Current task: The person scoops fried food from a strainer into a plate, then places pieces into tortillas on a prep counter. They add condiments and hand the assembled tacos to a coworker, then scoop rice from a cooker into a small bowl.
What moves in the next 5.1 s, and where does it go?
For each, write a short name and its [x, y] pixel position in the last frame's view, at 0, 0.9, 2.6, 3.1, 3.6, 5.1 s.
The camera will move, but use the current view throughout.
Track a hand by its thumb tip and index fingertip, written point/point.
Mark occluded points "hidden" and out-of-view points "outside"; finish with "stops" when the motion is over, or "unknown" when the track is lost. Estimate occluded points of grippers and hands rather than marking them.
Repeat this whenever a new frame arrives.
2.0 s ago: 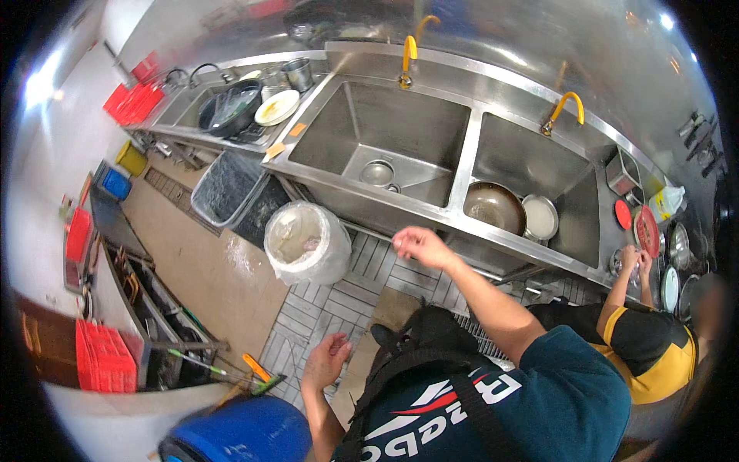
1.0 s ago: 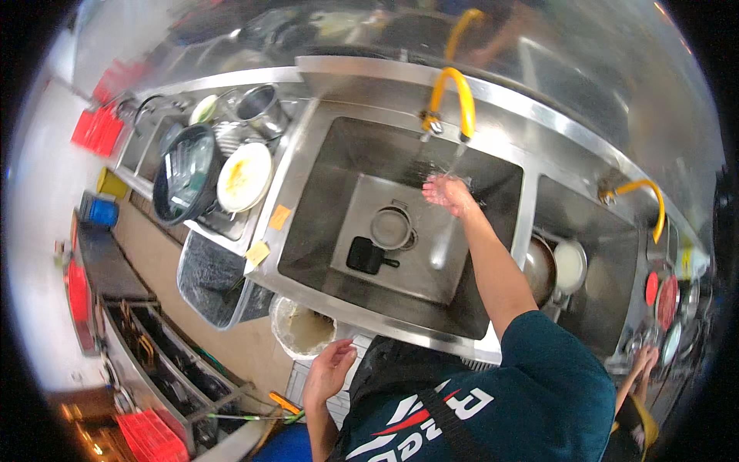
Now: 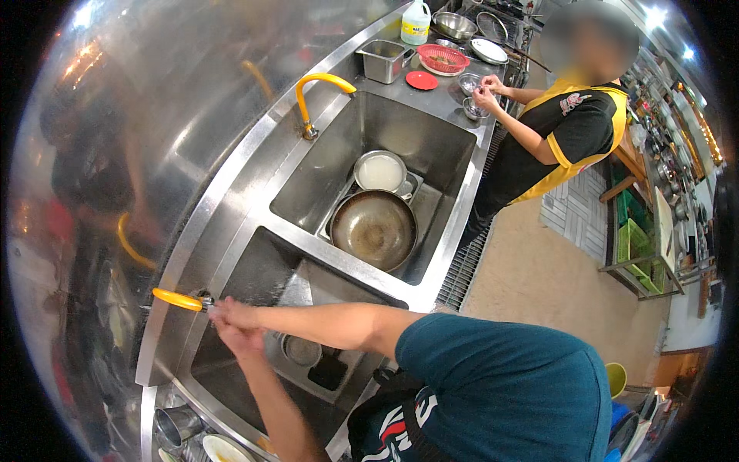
left hand: [216, 310]/[225, 294] [212, 299]/[219, 301] [598, 265]/[593, 259] [624, 251]/[621, 249] [617, 230]/[610, 226] [567, 84]/[561, 84]
right hand: [218, 305]/[224, 297] [349, 339]/[341, 333] [535, 365]/[532, 363] [552, 346]/[551, 346] [615, 301]/[613, 303] [588, 82]/[586, 83]

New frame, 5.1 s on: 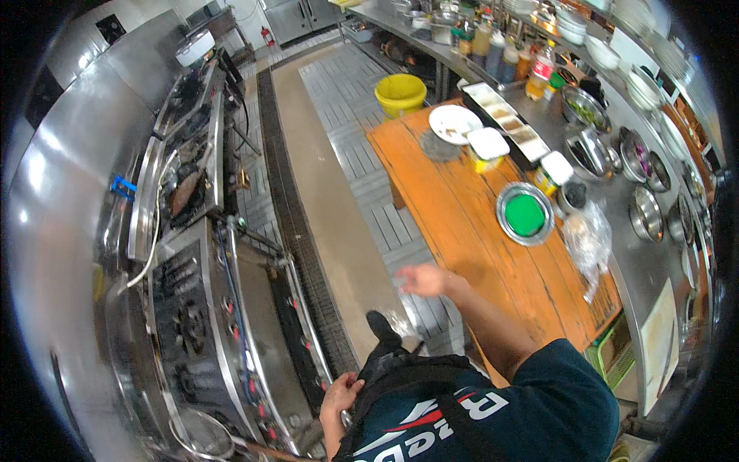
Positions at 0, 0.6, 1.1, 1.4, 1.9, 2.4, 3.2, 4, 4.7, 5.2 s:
small steel bowl: hidden hidden hidden hidden hidden hidden [603, 123] [623, 193] [550, 58] outside
left hand: [362, 381]/[353, 376] [301, 197]/[300, 194] [313, 134]/[317, 133] [327, 100]/[332, 100] [335, 110]/[344, 113] [329, 106]/[335, 107] [362, 78]/[362, 83] [350, 67]/[352, 72] [358, 97]/[355, 103] [301, 86]/[302, 91]
right hand: [403, 290]/[401, 277] [360, 192]/[367, 193] [359, 137]/[363, 133] [355, 143]/[364, 149] [356, 180]/[352, 184] [359, 139]/[357, 154] [600, 123]/[603, 130] [623, 198]/[626, 203] [545, 65]/[549, 63] [359, 4]/[358, 1]

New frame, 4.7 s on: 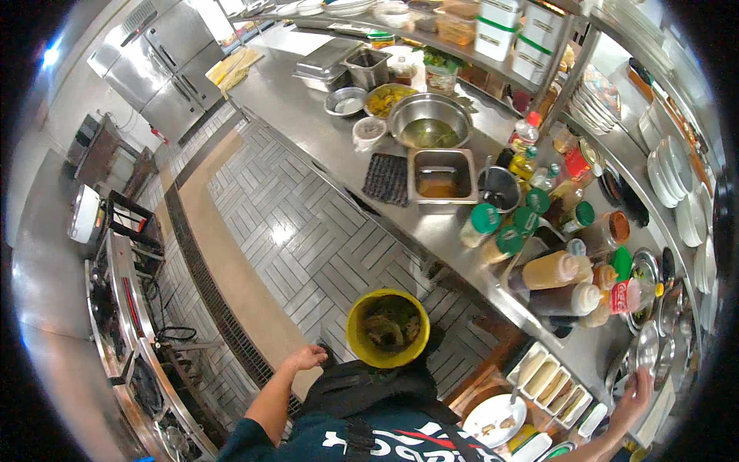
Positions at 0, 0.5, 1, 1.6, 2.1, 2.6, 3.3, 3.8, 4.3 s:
small steel bowl: [647, 345] [218, 213] [293, 260] [168, 202] [159, 186] [153, 172] [133, 185] [133, 180] [79, 185]
large metal rice cooker lid: [76, 211] [76, 211] [76, 211] [76, 211] [76, 211] [76, 211] [82, 219] [74, 218] [60, 242]
left hand: [325, 355]/[323, 355] [234, 351]/[238, 347] [210, 311]/[214, 310] [154, 256]/[158, 258] [123, 226]/[126, 226] [80, 197]/[82, 197] [74, 213]/[73, 218] [62, 215]/[60, 219] [47, 236]/[48, 240]
right hand: [634, 380]/[641, 369] [233, 249]/[225, 238] [300, 263]/[304, 263] [163, 202]/[169, 197] [148, 202]/[155, 203] [152, 167]/[157, 164] [134, 183]/[133, 182] [135, 178]/[135, 179] [80, 180]/[77, 181]

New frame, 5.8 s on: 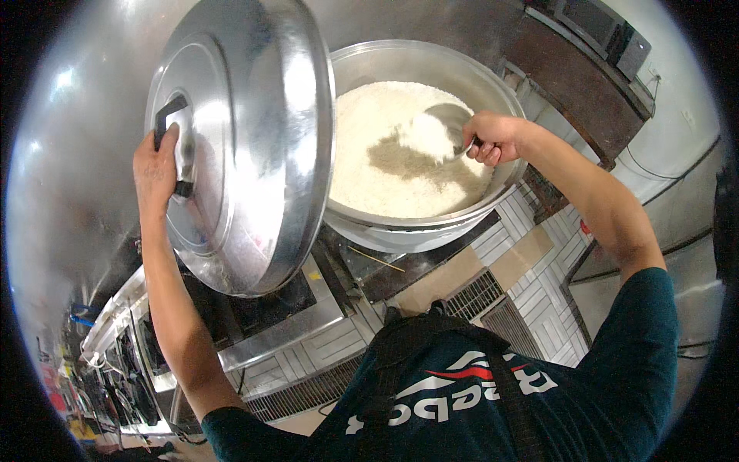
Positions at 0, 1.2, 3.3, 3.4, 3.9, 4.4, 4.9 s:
small steel bowl: [446, 131] [543, 250] hidden hidden outside outside outside
large metal rice cooker lid: [237, 144] [396, 130] hidden hidden hidden hidden hidden
scoop of white rice: [427, 135] [530, 248] hidden hidden outside outside outside
left hand: [170, 126]/[168, 143] [398, 79]/[371, 80] outside outside outside outside outside
right hand: [466, 141]/[473, 139] [546, 266]/[546, 269] outside outside outside outside outside

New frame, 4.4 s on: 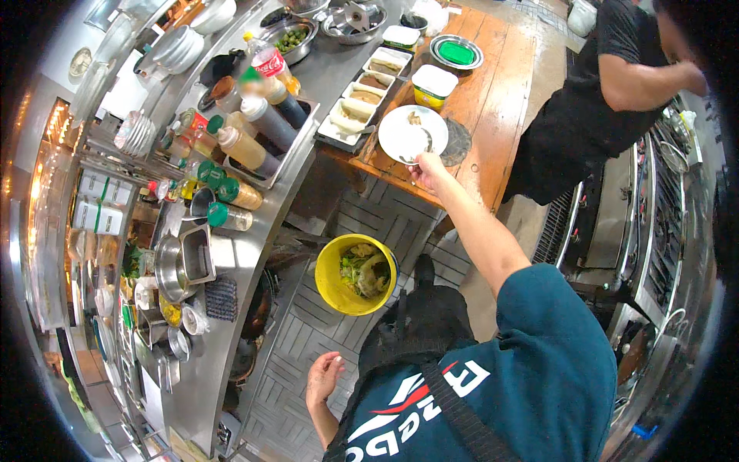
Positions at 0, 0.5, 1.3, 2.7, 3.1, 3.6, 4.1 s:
small steel bowl: [413, 146] [430, 134] [415, 138] [507, 239] [565, 226] [609, 183] [637, 137]
left hand: [338, 360]/[338, 356] [344, 351]/[345, 349] [353, 348]/[352, 346] [413, 275]/[412, 274] [511, 220]/[506, 222] [563, 193]/[557, 191] [578, 111]/[570, 110]
right hand: [415, 160]/[411, 158] [436, 133]/[443, 122] [431, 140]/[431, 126] [508, 252]/[507, 253] [562, 238]/[558, 239] [608, 192]/[604, 192] [637, 144]/[634, 144]

